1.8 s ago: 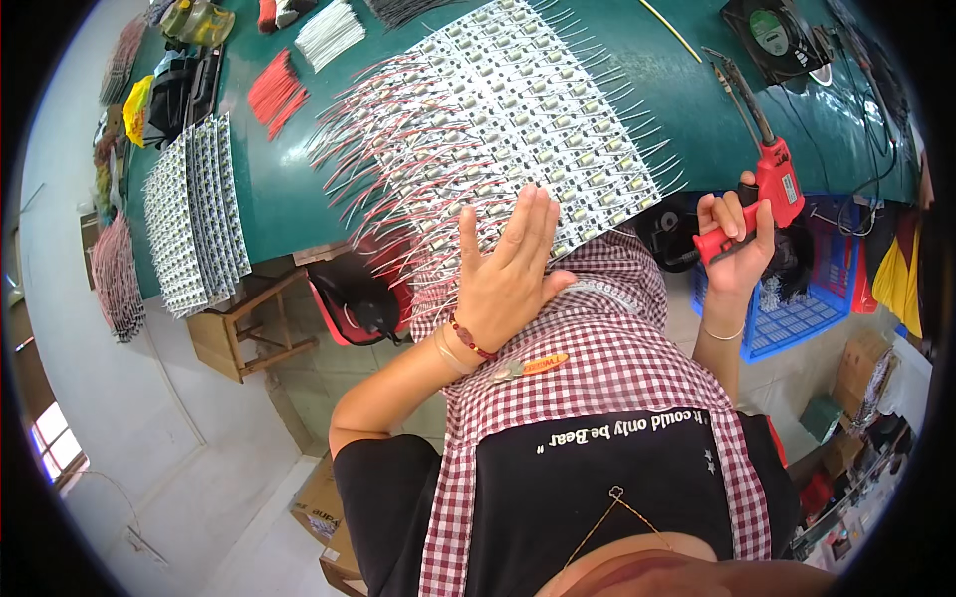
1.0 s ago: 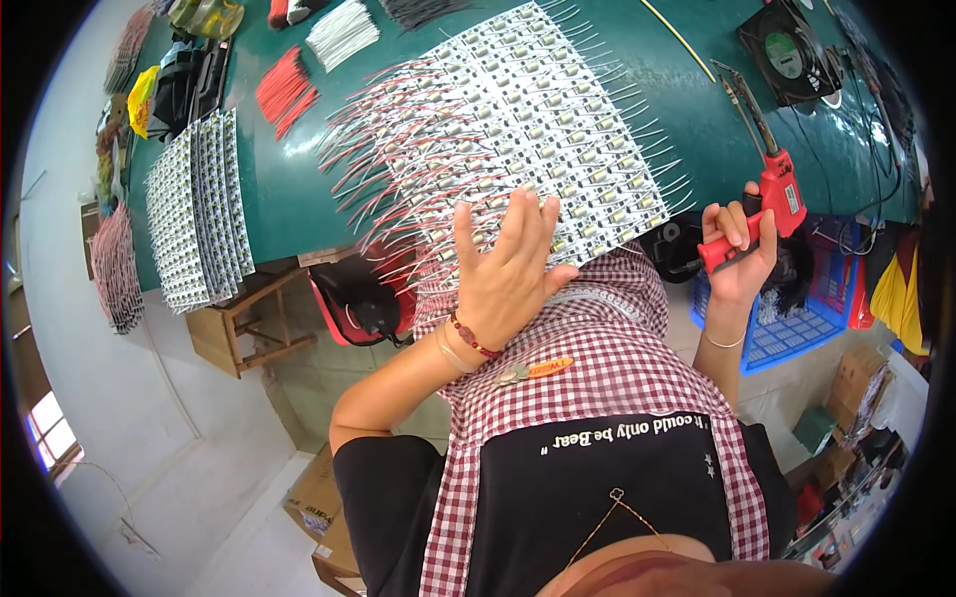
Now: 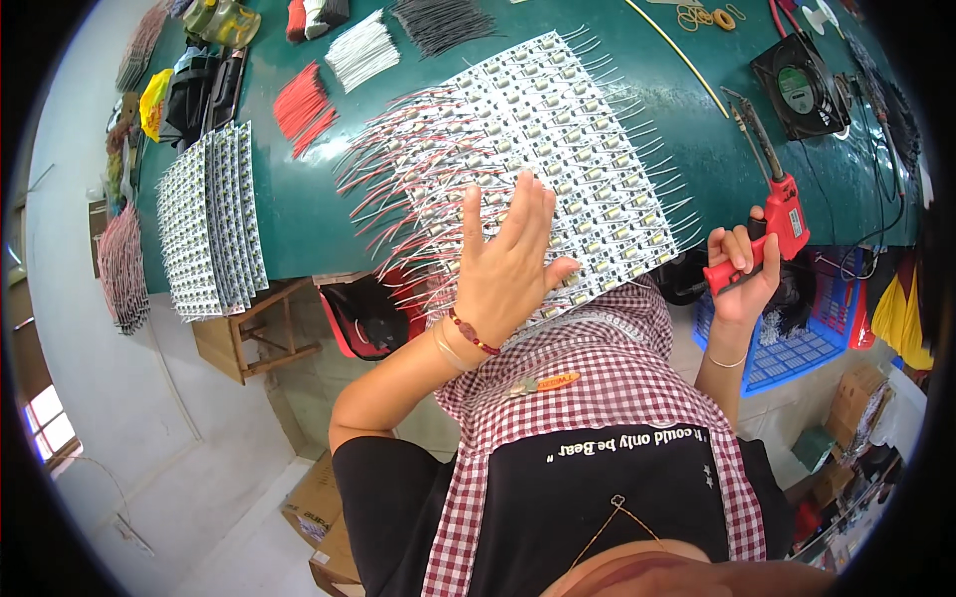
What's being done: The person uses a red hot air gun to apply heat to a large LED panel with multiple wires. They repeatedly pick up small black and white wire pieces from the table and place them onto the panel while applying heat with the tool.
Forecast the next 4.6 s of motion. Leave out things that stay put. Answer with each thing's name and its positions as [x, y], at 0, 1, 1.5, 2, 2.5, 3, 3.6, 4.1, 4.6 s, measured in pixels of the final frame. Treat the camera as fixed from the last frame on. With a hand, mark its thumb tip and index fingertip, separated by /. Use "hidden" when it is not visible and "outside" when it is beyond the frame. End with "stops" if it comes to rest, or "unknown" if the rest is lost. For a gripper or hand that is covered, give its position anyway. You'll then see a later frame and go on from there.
red soldering gun: [784, 216] [785, 215] [788, 213] [786, 208] [785, 205] [784, 199] stops
left hand: [575, 260]/[546, 197] [565, 238]/[534, 179] [553, 217]/[526, 167] [545, 195]/[511, 137] [551, 203]/[506, 141] [533, 177]/[498, 124] [511, 152]/[493, 106] [515, 146]/[493, 98] [458, 116]/[447, 101]
right hand: [775, 237]/[757, 210] [774, 235]/[756, 207] [778, 232]/[760, 205] [776, 227]/[758, 202] [775, 225]/[756, 198] [774, 218]/[756, 193] [775, 218]/[756, 190] stops

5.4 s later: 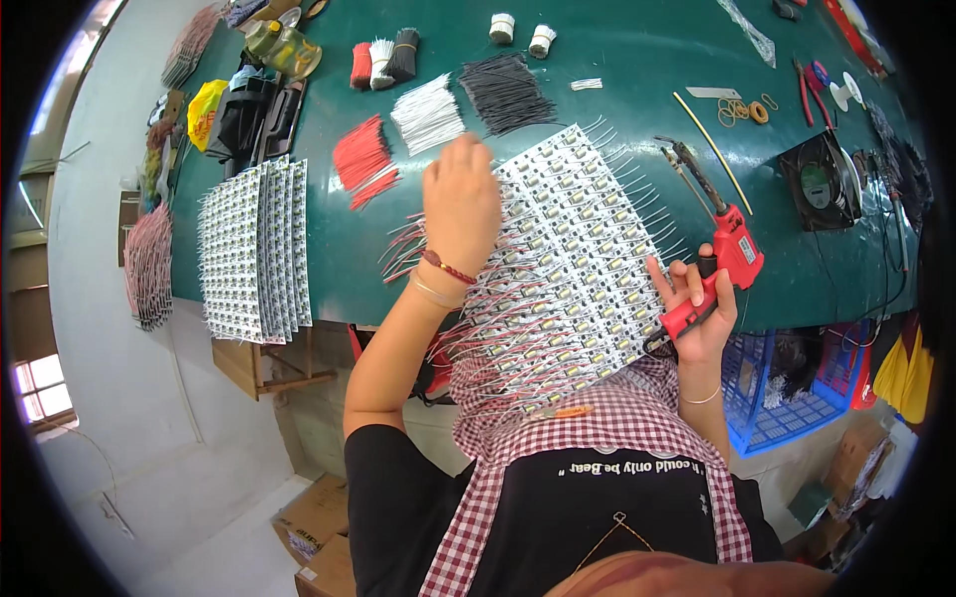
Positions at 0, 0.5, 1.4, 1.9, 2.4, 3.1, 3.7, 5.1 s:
red soldering gun: [735, 248] [734, 253] [786, 262] [799, 249] [791, 233] [785, 234] [802, 218] [670, 174]
small bunch of black wires: hidden hidden hidden [493, 72] [500, 106] [487, 98] [475, 93] [614, 219]
left hand: [497, 179]/[491, 158] [510, 232]/[501, 184] [514, 103]/[507, 99] [489, 71]/[497, 75] [501, 109]/[513, 113] [509, 102]/[499, 95] [483, 95]/[492, 97] [604, 224]/[612, 217]
right hand: [727, 269]/[707, 248] [725, 274]/[706, 252] [773, 283]/[757, 255] [785, 273]/[768, 243] [777, 261]/[755, 228] [772, 261]/[750, 228] [782, 245]/[761, 209] [630, 232]/[643, 206]

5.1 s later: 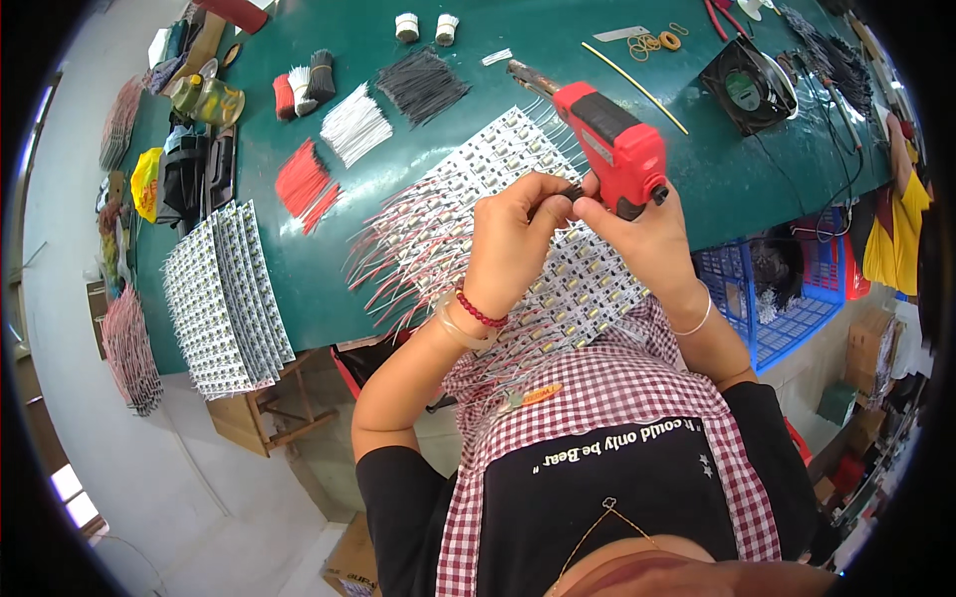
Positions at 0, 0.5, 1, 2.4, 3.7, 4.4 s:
red soldering gun: [609, 140] [614, 142] [615, 131] [614, 140] [591, 155] [594, 155]
small bunch of black wires: [568, 194] [570, 197] [573, 200] [487, 177] [447, 158] [448, 155]
left hand: [559, 201]/[566, 192] [563, 204]/[567, 197] [575, 203]/[583, 199] [475, 189]/[480, 176] [446, 169]/[465, 154] [448, 166]/[467, 152]
right hand: [584, 203]/[591, 176] [587, 200]/[595, 182] [595, 182]/[589, 159] [580, 192]/[584, 175] [573, 193]/[583, 197] [574, 195]/[584, 198]

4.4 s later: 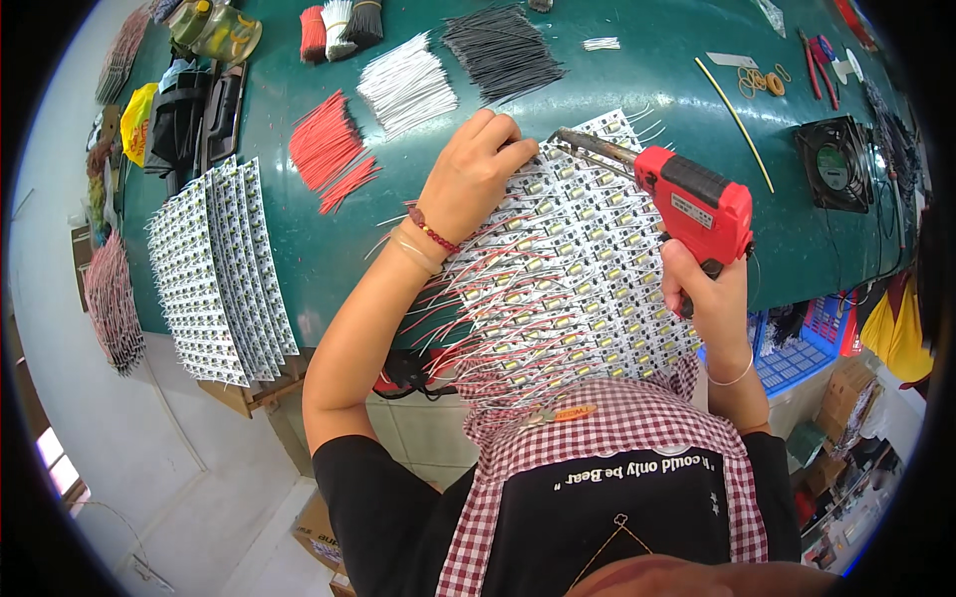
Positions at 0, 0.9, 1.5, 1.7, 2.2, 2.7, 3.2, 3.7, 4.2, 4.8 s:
red soldering gun: [692, 203] [703, 204] [694, 211] [705, 230] [701, 237] [688, 243] [683, 248] [704, 250] [705, 268] [701, 281]
small bunch of black wires: [506, 146] [506, 146] [507, 150] [499, 146] [517, 160] [521, 166] [523, 163] [525, 167] hidden hidden
left hand: [503, 159]/[532, 148] [505, 158]/[530, 148] [508, 165]/[534, 155] [489, 154]/[514, 142] [515, 177]/[540, 166] [518, 180]/[545, 169] [521, 182]/[544, 168] [523, 182]/[546, 167] [534, 207]/[556, 192] [537, 207]/[557, 193]
right hand: [662, 244]/[666, 246] [675, 242]/[675, 245] [667, 253]/[670, 260] [677, 268]/[679, 273] [674, 275]/[675, 277] [661, 280]/[665, 273] [654, 285]/[658, 273] [674, 288]/[675, 290] [677, 303]/[673, 297] [671, 312]/[670, 322]

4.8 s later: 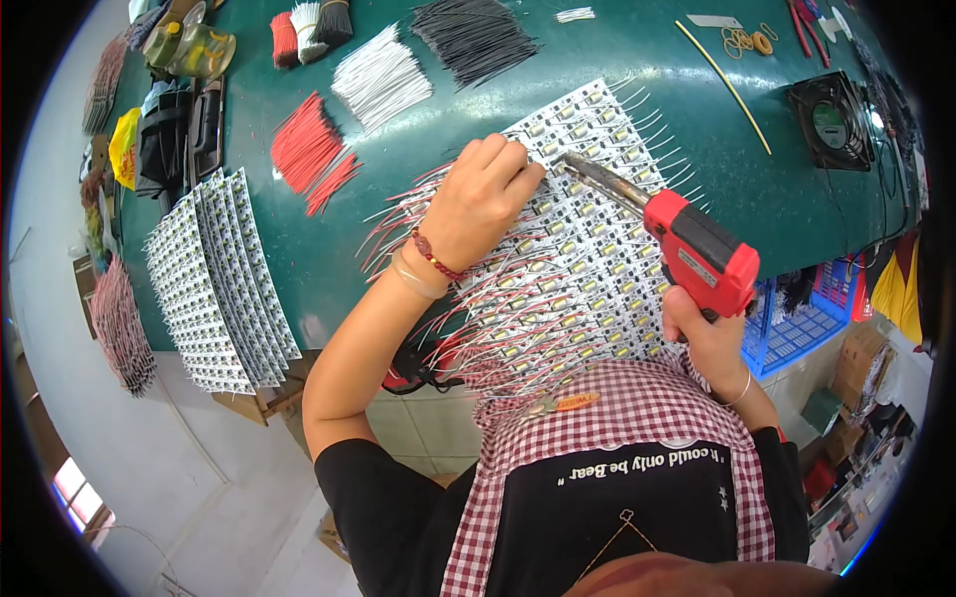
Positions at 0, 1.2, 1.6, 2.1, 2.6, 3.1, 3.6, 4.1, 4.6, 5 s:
red soldering gun: [698, 251] [705, 267] [718, 269] [739, 286] [716, 294] [715, 304] [728, 304] [724, 322] [714, 324] [717, 326]
left hand: [519, 187]/[538, 171] [533, 209]/[555, 188] [535, 209]/[556, 190] [544, 226]/[559, 205] [553, 230]/[565, 211] [555, 229]/[572, 210] [555, 227]/[574, 209] [561, 246]/[585, 222] stops
right hand: [667, 286]/[667, 296] [675, 308]/[677, 296] [678, 315]/[683, 285] [701, 329]/[700, 313] [685, 331]/[684, 329] [673, 345]/[675, 335] [689, 339]/[687, 328] [686, 355]/[684, 350] [677, 359]/[674, 352] [679, 362]/[674, 357]

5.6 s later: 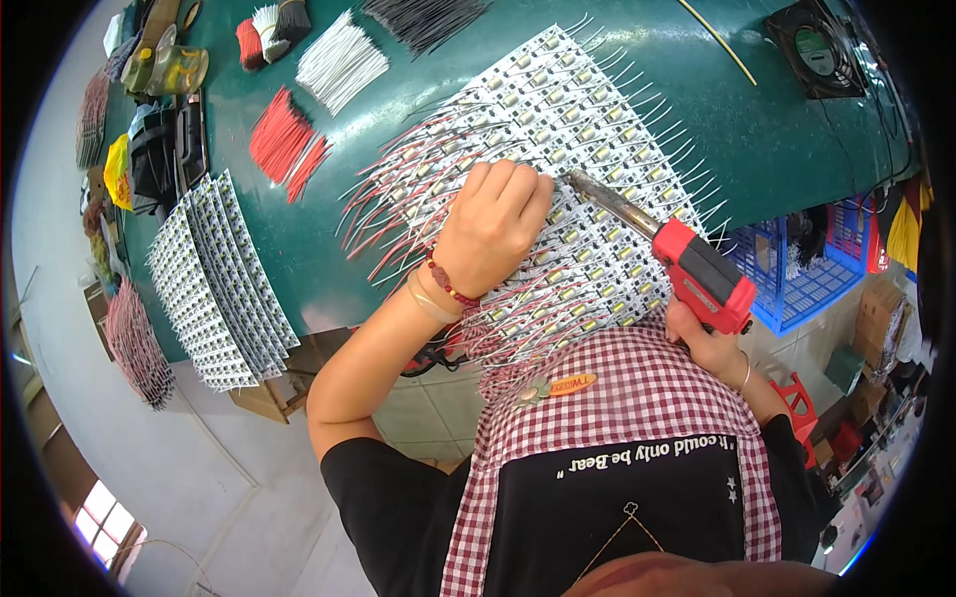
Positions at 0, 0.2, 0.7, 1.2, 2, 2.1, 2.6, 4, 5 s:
red soldering gun: [702, 275] [717, 278] [724, 291] [708, 296] [722, 296] [722, 299] [716, 309] [716, 326] [711, 321]
left hand: [529, 205]/[548, 181] [529, 205]/[547, 182] [542, 217]/[561, 197] [546, 222]/[565, 199] [548, 219]/[559, 200] [546, 217]/[560, 198] [557, 233]/[580, 210] [569, 249]/[592, 225] [568, 248]/[586, 225]
right hand: [666, 317]/[663, 297] [676, 316]/[669, 310] [684, 327]/[678, 325] [670, 331]/[667, 320] [685, 324]/[681, 334] [685, 328]/[680, 330] [680, 339]/[678, 341] [685, 347]/[684, 352] [674, 352]/[676, 342]

